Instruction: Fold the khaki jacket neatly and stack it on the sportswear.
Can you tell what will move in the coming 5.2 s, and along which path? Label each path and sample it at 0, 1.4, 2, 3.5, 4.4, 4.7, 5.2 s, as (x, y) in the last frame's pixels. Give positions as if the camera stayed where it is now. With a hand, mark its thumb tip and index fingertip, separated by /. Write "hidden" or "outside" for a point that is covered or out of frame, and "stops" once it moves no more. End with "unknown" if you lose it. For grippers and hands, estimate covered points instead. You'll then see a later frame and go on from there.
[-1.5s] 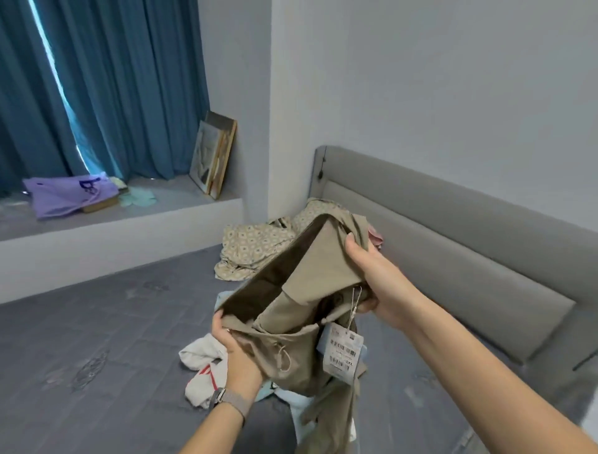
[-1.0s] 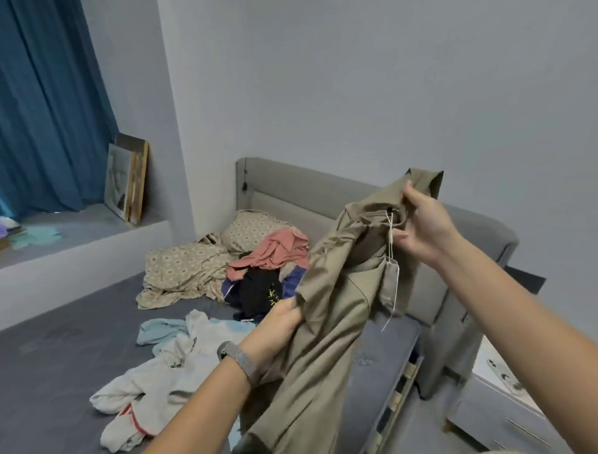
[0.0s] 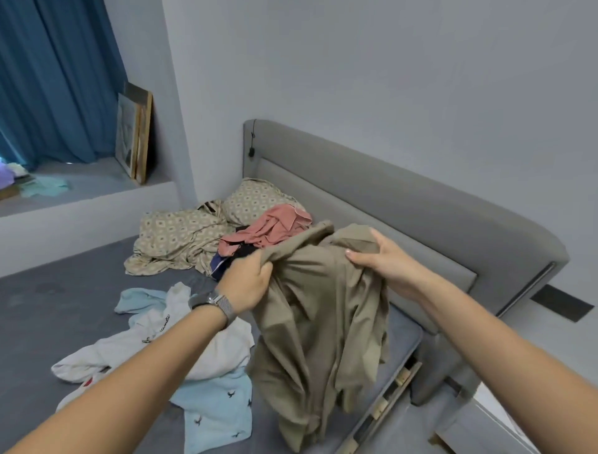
khaki jacket: (318, 318) (321, 262) (336, 284) (306, 357) (327, 371) (326, 369) (322, 367)
left hand: (267, 259)/(264, 264) (267, 254)/(273, 252) (262, 250)/(269, 250) (298, 367)/(280, 365) (317, 440)/(325, 446) outside outside/(326, 448)
right hand: (344, 255)/(342, 235) (349, 216)/(342, 214) (362, 218)/(350, 215) (324, 340)/(318, 323) (376, 397)/(365, 375) (369, 378)/(375, 384) (362, 365)/(357, 357)

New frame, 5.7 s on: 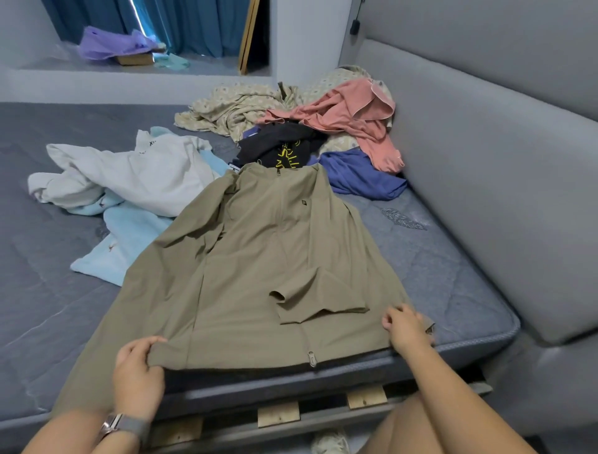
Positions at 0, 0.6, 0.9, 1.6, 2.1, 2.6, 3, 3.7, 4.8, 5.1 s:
khaki jacket: (271, 267) (263, 281) (262, 297) (269, 289) (290, 262) (298, 255) (292, 259) (289, 272) (264, 285) (247, 287)
left hand: (150, 375)/(164, 348) (136, 415)/(170, 382) outside/(156, 423) (290, 313)/(279, 301) (345, 212)/(330, 223) (309, 186)/(316, 188) (326, 189)/(320, 191) (343, 304)/(328, 307) (116, 341)/(81, 347) (126, 319)/(121, 332)
right hand: (395, 325)/(382, 326) (408, 338)/(398, 329) (408, 396)/(374, 374) (346, 300)/(374, 286) (342, 227)/(341, 234) (347, 221)/(357, 208) (341, 227)/(355, 201) (361, 272)/(373, 250) (245, 305)/(240, 281) (148, 317)/(155, 327)

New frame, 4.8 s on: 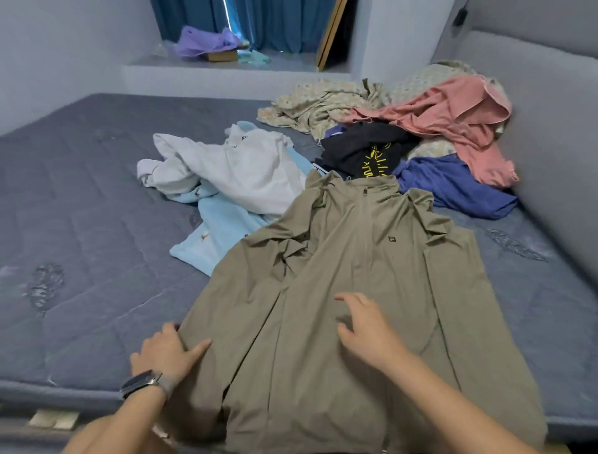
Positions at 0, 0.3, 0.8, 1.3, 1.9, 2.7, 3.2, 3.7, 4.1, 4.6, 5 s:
khaki jacket: (350, 300) (346, 304) (361, 308) (374, 311) (364, 309) (366, 313) (366, 307) (358, 309) (342, 281) (353, 288) (350, 284)
left hand: (207, 333)/(176, 332) (224, 317)/(217, 328) (291, 342)/(295, 348) (297, 317)/(290, 304) (263, 271)/(274, 271) (287, 302)/(279, 261) (250, 316)/(249, 278) (273, 242)/(265, 260) (301, 224)/(302, 209) (285, 247)/(263, 239) (270, 224)/(271, 243)
right hand: (339, 322)/(333, 295) (244, 318)/(248, 329) (303, 317)/(311, 291) (324, 360)/(325, 348) (306, 355)/(303, 337) (295, 348)/(283, 359) (324, 393)/(320, 348) (303, 272)/(304, 260) (274, 197)/(278, 208) (284, 223)/(319, 200) (298, 203)/(300, 214)

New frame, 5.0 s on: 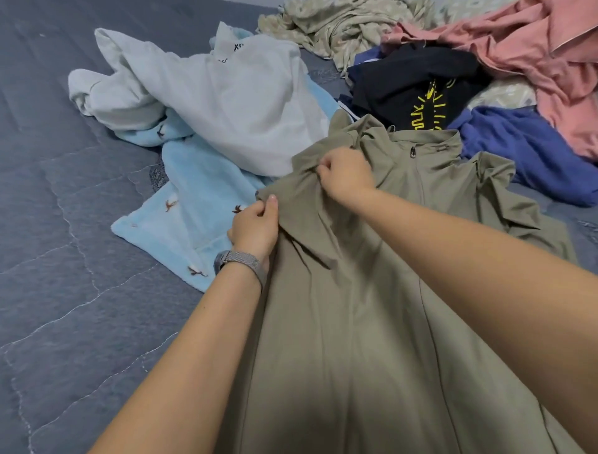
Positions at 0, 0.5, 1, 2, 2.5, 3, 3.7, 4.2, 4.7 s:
khaki jacket: (397, 300) (399, 306) (402, 315) (390, 253) (399, 250) (405, 268) (412, 265) (395, 277) (422, 231)
left hand: (277, 193)/(277, 225) (296, 222)/(288, 195) (281, 236)/(255, 205) (387, 148)/(378, 148) (397, 139)/(399, 143) (328, 175)/(338, 184) (407, 192)/(375, 176) (341, 200)/(330, 182) (369, 44)/(365, 56)
right hand: (320, 161)/(323, 180) (305, 161)/(312, 184) (401, 234)/(405, 215) (452, 127)/(452, 153) (423, 143)/(427, 149) (489, 212)/(476, 207) (449, 195)/(431, 205) (443, 201)/(448, 198) (523, 82)/(528, 78)

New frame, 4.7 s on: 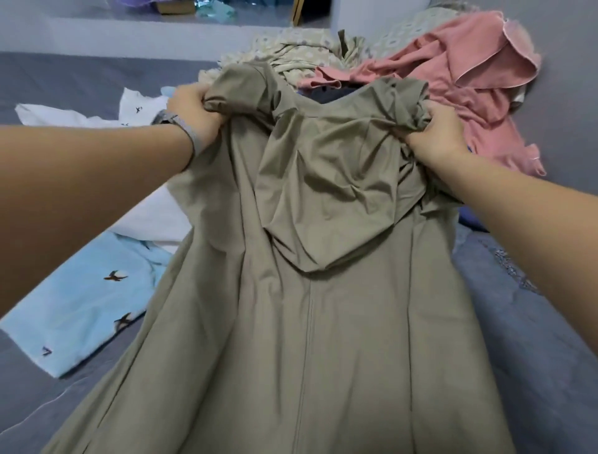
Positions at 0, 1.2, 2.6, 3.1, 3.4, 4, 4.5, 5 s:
khaki jacket: (313, 281) outside (292, 420) (281, 431) outside outside outside (174, 443)
left hand: (225, 106)/(218, 117) outside outside outside outside (136, 425)/(123, 386) (158, 431)/(161, 422) (60, 398)/(110, 404)
right hand: (391, 124)/(396, 119) outside (497, 330)/(493, 333) (443, 396)/(497, 379) outside outside (434, 425)/(444, 411) outside/(98, 380)

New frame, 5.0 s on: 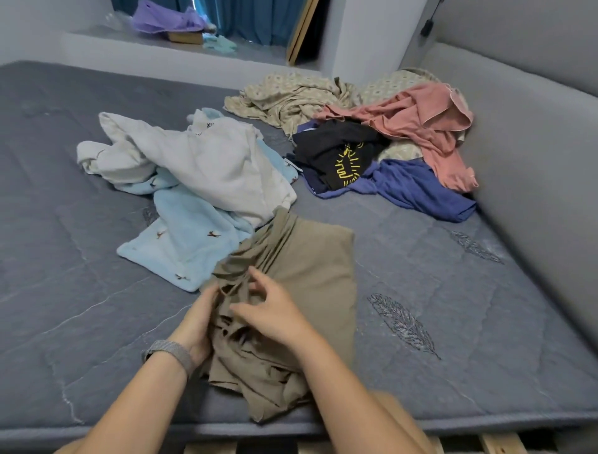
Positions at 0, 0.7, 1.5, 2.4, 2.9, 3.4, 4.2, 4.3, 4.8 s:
khaki jacket: (294, 304) (277, 316) (280, 317) (283, 304) (277, 316) (271, 330) (286, 331) (288, 329) (257, 270)
left hand: (227, 283)/(247, 293) (246, 285)/(211, 258) (222, 279)/(223, 280) (228, 219)/(236, 226) (250, 271)/(237, 281) (226, 362)/(208, 355) (266, 309)/(258, 306) (275, 303)/(264, 299) (236, 245)/(218, 231)
right hand: (226, 309)/(244, 276) (307, 302)/(325, 271) (317, 266)/(339, 250) (330, 235)/(337, 242) (303, 304)/(346, 273) (311, 361)/(355, 295) (315, 302)/(315, 307) (319, 305)/(314, 303) (292, 248)/(295, 224)

